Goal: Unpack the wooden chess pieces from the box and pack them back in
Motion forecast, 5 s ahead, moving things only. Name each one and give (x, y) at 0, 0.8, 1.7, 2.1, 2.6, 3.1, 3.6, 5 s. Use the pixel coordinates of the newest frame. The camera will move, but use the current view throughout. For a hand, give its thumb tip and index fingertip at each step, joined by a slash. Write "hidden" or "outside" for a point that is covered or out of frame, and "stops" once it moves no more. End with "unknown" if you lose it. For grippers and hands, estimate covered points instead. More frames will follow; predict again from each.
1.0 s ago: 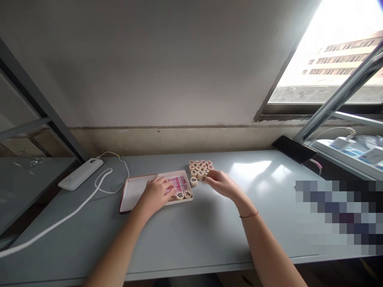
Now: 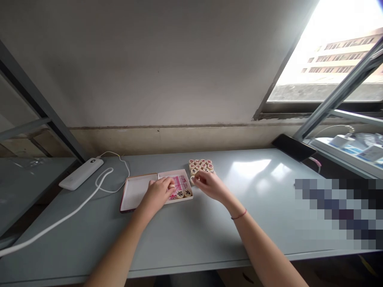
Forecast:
round wooden chess piece: hidden hidden hidden hidden (188, 193) (191, 186) (211, 180) hidden
round wooden chess piece: hidden hidden hidden hidden (181, 193) (185, 183) (185, 177) (210, 179)
left hand: (174, 187)/(175, 188) (194, 182)/(195, 177) (195, 181)/(196, 177) (193, 178)/(194, 170) (183, 193)/(180, 198) (188, 187)/(186, 188) (188, 179)/(188, 174) (185, 182)/(187, 181)
right hand: (194, 181)/(198, 185) (205, 179)/(212, 184) (201, 181)/(209, 185) (204, 184)/(209, 186) (191, 199)/(188, 188) (189, 192)/(189, 188) (213, 181)/(220, 186) (208, 184)/(217, 188)

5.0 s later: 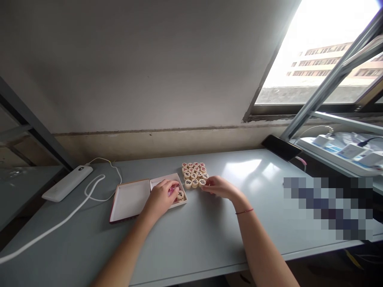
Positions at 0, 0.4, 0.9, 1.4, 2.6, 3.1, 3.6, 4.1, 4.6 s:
folded pink-lined chessboard sheet: (170, 191) (170, 191) (170, 191) (170, 191) (170, 191) (170, 191) (170, 191) (160, 196) (158, 197)
round wooden chess piece: (181, 195) (179, 194) (187, 187) (209, 184) hidden hidden hidden hidden hidden
round wooden chess piece: hidden hidden hidden (179, 197) (204, 176) (209, 182) stops
left hand: (177, 188)/(180, 186) (182, 198)/(182, 197) (188, 195)/(187, 186) (185, 200)/(183, 194) (180, 185)/(181, 185) (153, 181)/(148, 175) (152, 190)/(151, 179) (154, 194)/(154, 180) (154, 193)/(154, 180)
right hand: (201, 188)/(210, 192) (200, 193)/(207, 192) (189, 184)/(197, 192) (206, 184)/(218, 192) (201, 177)/(204, 182) (211, 182)/(220, 186) (212, 184)/(218, 187) (171, 186)/(171, 185) (171, 186)/(171, 187)

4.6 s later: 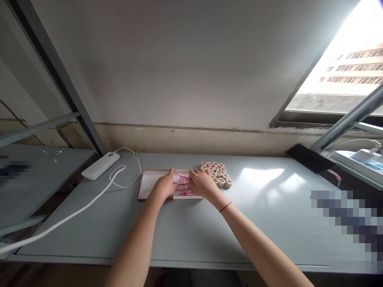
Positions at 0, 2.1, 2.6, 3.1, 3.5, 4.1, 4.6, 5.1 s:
folded pink-lined chessboard sheet: (186, 186) (224, 200) (230, 202) (230, 202) (230, 202) (230, 202) (227, 203) (227, 205)
right hand: (192, 179)/(192, 181) (212, 197)/(210, 193) (188, 216)/(191, 218) (188, 213)/(193, 216) (192, 212)/(193, 216) (194, 214)/(198, 219) (220, 199)/(217, 200) (222, 197)/(219, 199)

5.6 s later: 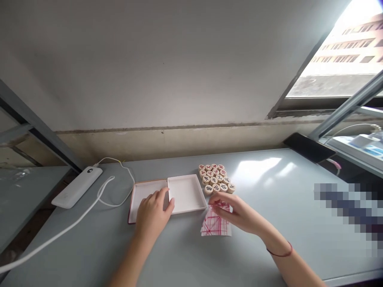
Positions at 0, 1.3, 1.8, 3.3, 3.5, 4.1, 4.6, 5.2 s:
white box tray: (187, 194) (187, 194) (187, 194) (194, 202) (192, 202) (192, 202) (193, 202) (193, 205)
folded pink-lined chessboard sheet: (217, 221) (187, 197) (195, 204) stops
round wooden chess piece: (201, 167) (201, 167) (201, 167) (177, 191) stops
round wooden chess piece: hidden hidden hidden (199, 179) (192, 185) (182, 189) hidden hidden
left hand: (170, 199)/(169, 193) (172, 194)/(173, 189) (171, 179)/(174, 180) (179, 191)/(180, 191) (178, 190)/(179, 192) (169, 188)/(175, 185) (180, 192)/(178, 188) (181, 197)/(180, 184)
right hand: (215, 206)/(211, 209) (179, 199)/(182, 192) (205, 161)/(205, 160) (197, 180)/(195, 178) (195, 188)/(186, 184) (181, 192)/(180, 193) (205, 166)/(204, 165) (208, 171)/(205, 166)

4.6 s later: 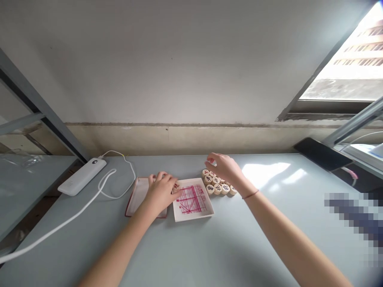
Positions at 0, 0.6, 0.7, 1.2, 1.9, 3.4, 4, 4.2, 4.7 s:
round wooden chess piece: (210, 165) (210, 163) (210, 163) (192, 182) (185, 186) hidden hidden hidden hidden
round wooden chess piece: hidden hidden hidden (219, 165) (219, 165) (218, 165) (216, 164) (213, 161) (194, 183)
left hand: (179, 189)/(178, 184) (180, 193)/(180, 181) (180, 193)/(180, 180) (189, 190)/(193, 178) (181, 189)/(184, 179) (186, 187)/(189, 183) (185, 191)/(188, 184) (192, 192)/(191, 177) (192, 190)/(196, 182)
right hand: (206, 164)/(206, 164) (210, 170)/(207, 165) (211, 169)/(207, 163) (191, 186)/(191, 179) (194, 187)/(186, 182) (219, 165)/(219, 162) (216, 166)/(215, 164) (209, 163)/(209, 160) (194, 184)/(196, 182)

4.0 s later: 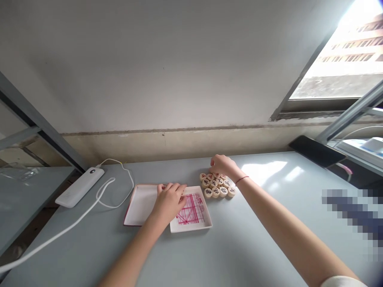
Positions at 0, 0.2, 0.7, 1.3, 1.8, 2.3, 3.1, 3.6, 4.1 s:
round wooden chess piece: (214, 167) (209, 165) (192, 189) (189, 192) stops
right hand: (214, 169)/(213, 166) (206, 166)/(206, 164) (192, 189)/(194, 187) (195, 187)/(194, 185) (198, 192)/(189, 188) (193, 196)/(191, 197) (220, 168)/(216, 167) (216, 175)/(213, 172) (218, 170)/(218, 171)

